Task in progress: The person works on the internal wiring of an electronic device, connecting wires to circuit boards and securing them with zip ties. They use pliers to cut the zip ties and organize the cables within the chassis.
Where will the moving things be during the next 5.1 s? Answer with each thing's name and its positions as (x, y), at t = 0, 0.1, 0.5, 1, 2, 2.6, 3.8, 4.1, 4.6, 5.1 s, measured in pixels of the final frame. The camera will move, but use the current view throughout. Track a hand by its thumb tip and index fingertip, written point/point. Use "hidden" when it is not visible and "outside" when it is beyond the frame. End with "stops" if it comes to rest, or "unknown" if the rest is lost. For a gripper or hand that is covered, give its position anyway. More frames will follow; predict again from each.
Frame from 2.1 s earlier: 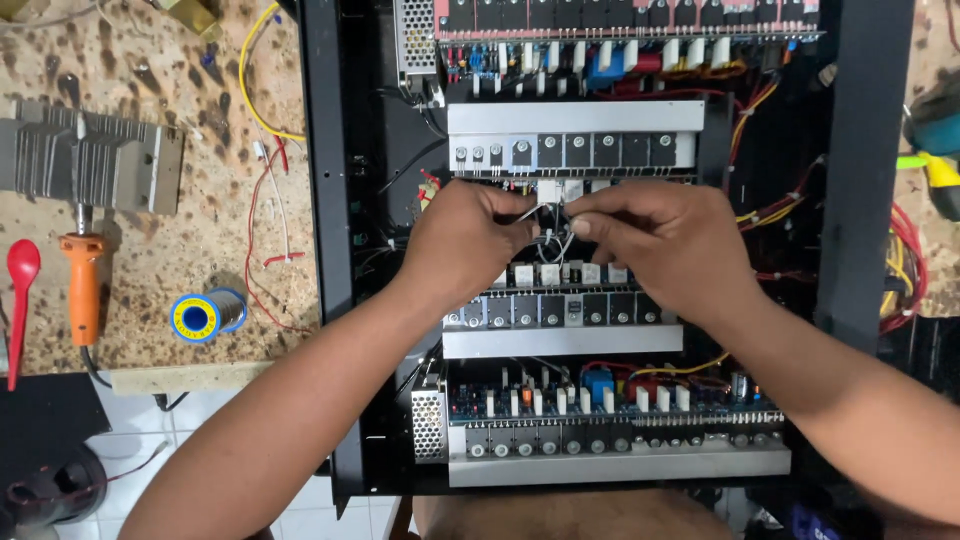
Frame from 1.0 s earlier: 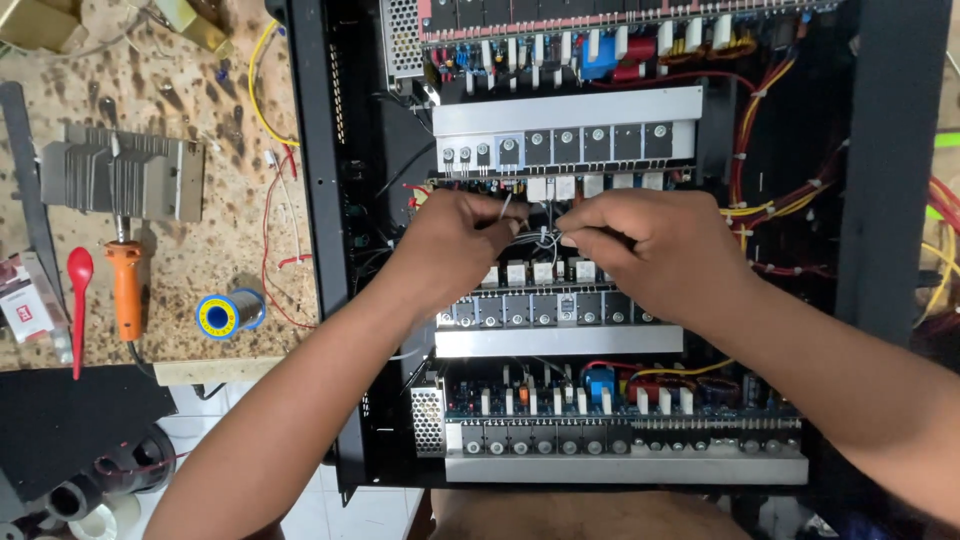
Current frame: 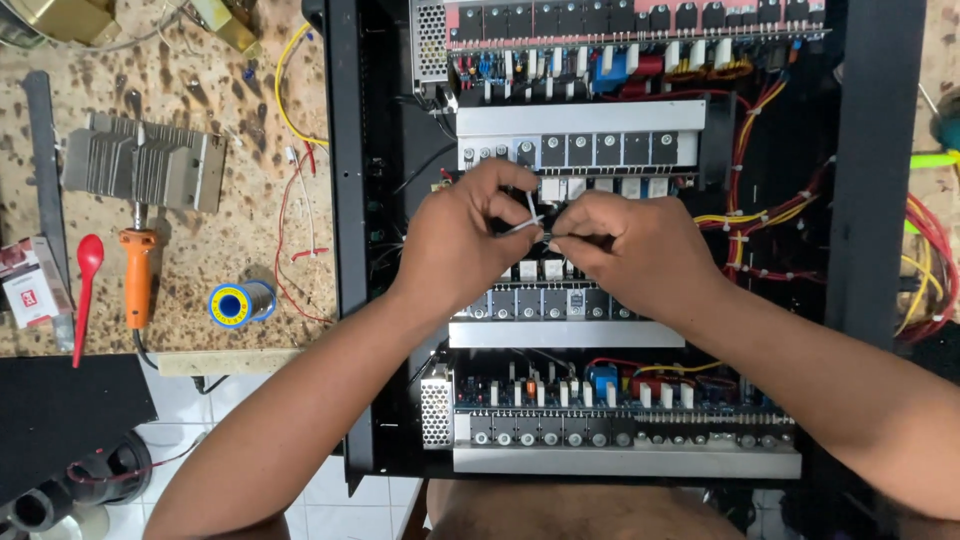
white zip tie: (530, 219) (531, 229) (542, 225) (547, 228) (552, 234) (552, 237) (547, 230) (547, 228) (536, 233) (548, 209)
left hand: (530, 234)/(533, 194) (537, 236)/(541, 212) (543, 226)/(547, 217) (537, 231)/(540, 219) (527, 225)/(521, 239) (529, 229)/(518, 250) (534, 234)/(538, 237) (525, 237)/(517, 254) (524, 239)/(521, 249) (520, 238)/(535, 239)
right hand: (561, 238)/(559, 231) (561, 242)/(557, 234) (564, 242)/(558, 232) (566, 238)/(560, 230) (576, 237)/(589, 219) (573, 243)/(584, 222) (559, 218)/(558, 225) (564, 217)/(567, 225) (539, 238)/(527, 232) (541, 218)/(533, 231)

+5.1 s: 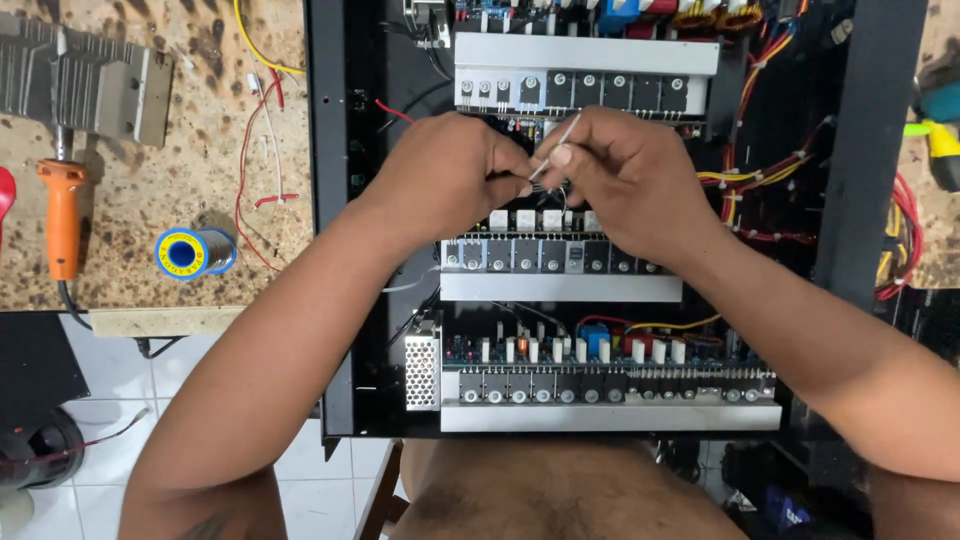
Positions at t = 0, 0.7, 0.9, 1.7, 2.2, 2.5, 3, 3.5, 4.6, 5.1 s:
white zip tie: (555, 148) (499, 166) (501, 161) (509, 137) (513, 145) (516, 149) (520, 157) (524, 135) (554, 160) (547, 167)
green-handled cutting pliers: (917, 131) (917, 131) (917, 131) (917, 131) (917, 131) (917, 131) (917, 131) (917, 131) (917, 131) (777, 162)
left hand: (520, 184)/(535, 186) (511, 186)/(488, 193) (492, 191)/(474, 186) (530, 161)/(536, 163) (516, 184)/(511, 186) (514, 187)/(492, 193) (544, 183)/(540, 174) (530, 137)/(505, 166) (550, 125)/(543, 90) (545, 188)/(557, 141)
right hand: (554, 152)/(541, 169) (513, 154)/(496, 178) (516, 154)/(496, 184) outside (517, 176)/(510, 179) (529, 164)/(513, 175) (750, 119)/(780, 85) (878, 159)/(867, 141) outside (847, 184)/(930, 116)

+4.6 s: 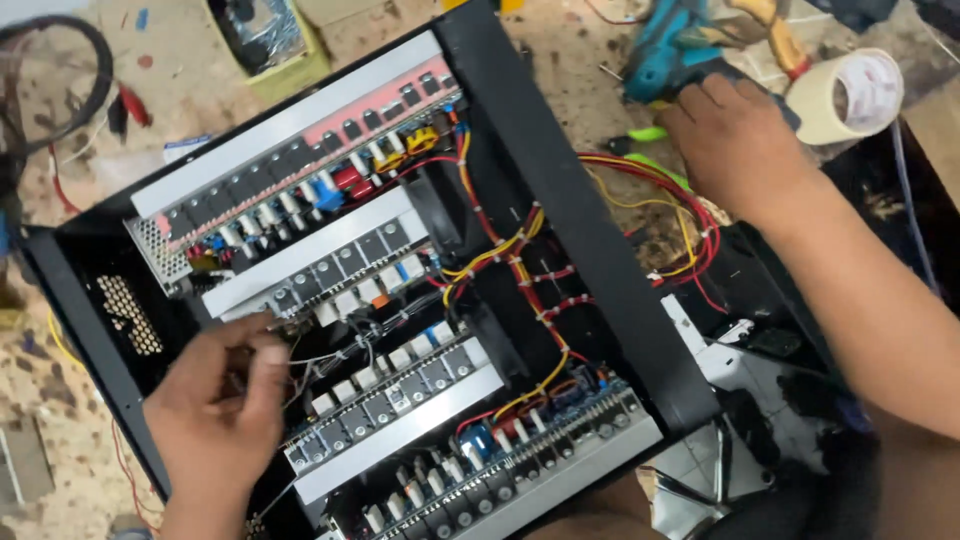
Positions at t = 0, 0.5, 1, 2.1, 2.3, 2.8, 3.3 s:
white zip tie: (307, 360) (294, 378) (276, 377) (259, 384) (259, 386) (255, 388) (190, 458)
green-handled cutting pliers: (645, 150) (524, 242) (384, 349) (354, 347) (349, 347) (350, 355) (289, 397)
left hand: (278, 347)/(267, 317) (302, 394)/(290, 355) (267, 379)/(273, 366) (248, 381)/(255, 380) (249, 383)/(254, 383) (245, 385)/(252, 381) (163, 449)/(173, 441)
right hand: (688, 133)/(678, 129) (579, 211)/(590, 140) (402, 371)/(350, 319) (388, 321)/(311, 326) (381, 325)/(303, 327) (365, 329)/(311, 333) (303, 368)/(238, 380)

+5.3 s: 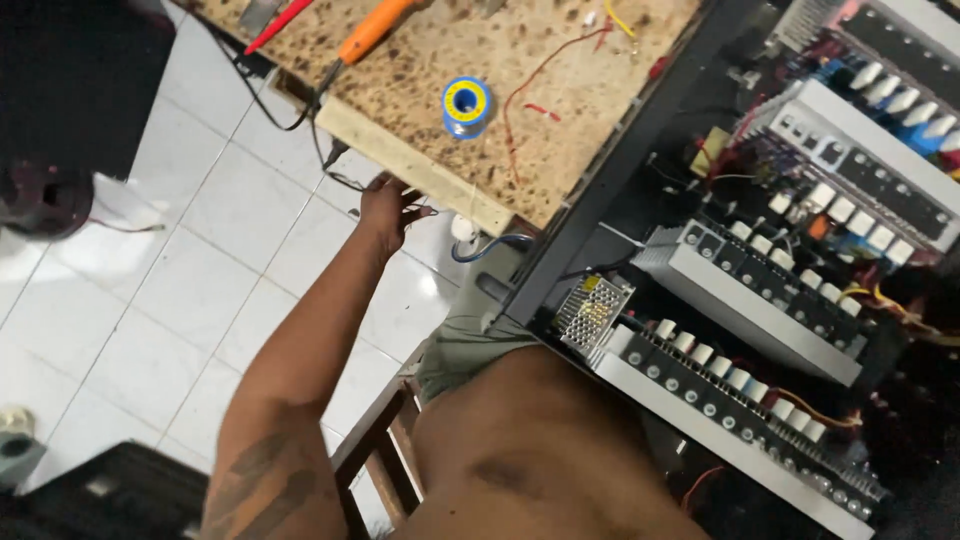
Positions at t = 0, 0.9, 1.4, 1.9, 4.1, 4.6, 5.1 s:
green-handled cutting pliers: hidden hidden (665, 194) (651, 214) hidden hidden hidden
white zip tie: (550, 86) (550, 86) (550, 86) (550, 86) hidden hidden (839, 337)
left hand: (413, 175)/(395, 187) (599, 223)/(590, 230) (586, 229)/(584, 242) (579, 236)/(587, 237) (525, 119)/(526, 117) (540, 59)/(549, 62) (712, 355)/(719, 345)

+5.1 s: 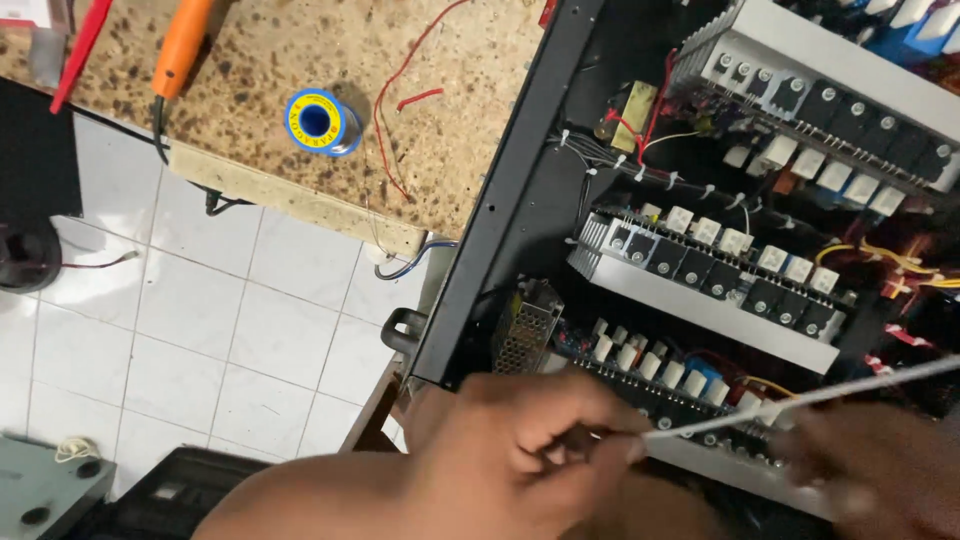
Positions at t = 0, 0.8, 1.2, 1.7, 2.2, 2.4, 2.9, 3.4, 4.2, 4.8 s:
white zip tie: (795, 401) (789, 247) (834, 332) (670, 460) (627, 452) (614, 458) (698, 473) (614, 454) (626, 340) (638, 358)
black wire bundle: (578, 240) (578, 240) (578, 240) (578, 240) hidden hidden hidden (589, 287) (573, 246) (564, 247)
left hand: (632, 441)/(640, 429) (569, 328)/(583, 287) (633, 371)/(643, 336) (481, 241)/(509, 213) (485, 266)/(526, 232) (525, 297)/(563, 247) (524, 283)/(601, 239) (547, 262)/(575, 252) (587, 184)/(573, 205) (586, 171)/(579, 225)
right hand: (766, 489)/(736, 425) (864, 321)/(853, 307) (940, 362)/(870, 375) (683, 384)/(656, 383) (650, 368)/(606, 320) (646, 383)/(620, 359) (736, 381)/(699, 389) (690, 384)/(663, 369) (748, 394)/(709, 338) (749, 437)/(698, 378)

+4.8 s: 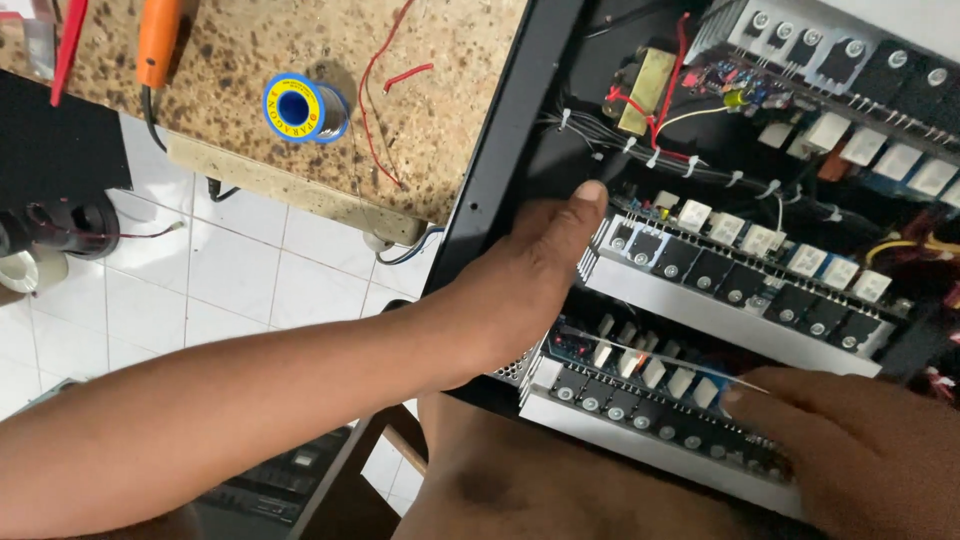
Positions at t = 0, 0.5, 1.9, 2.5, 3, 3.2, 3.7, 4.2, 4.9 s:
white zip tie: (660, 359) (641, 358) (591, 488) (536, 404) (542, 406) (538, 388) (542, 386) (547, 390) (621, 273)
black wire bundle: (570, 252) (562, 253) (580, 295) (581, 290) (583, 293) (584, 290) (578, 292) (595, 298) (601, 331)
left hand: (586, 181)/(592, 225) (555, 307)/(550, 239) (554, 292)/(612, 192) (500, 301)/(616, 192) (522, 274)/(570, 242) (529, 271)/(573, 269) (536, 287)/(578, 284) (593, 324)/(602, 319) (590, 310)/(587, 334)
right hand: (778, 452)/(726, 386) (756, 433)/(699, 396) (687, 418)/(666, 405) (621, 385)/(617, 363) (629, 382)/(626, 370) (640, 387)/(630, 367) (643, 376)/(626, 355) (644, 376)/(631, 360) (647, 285)/(637, 254)

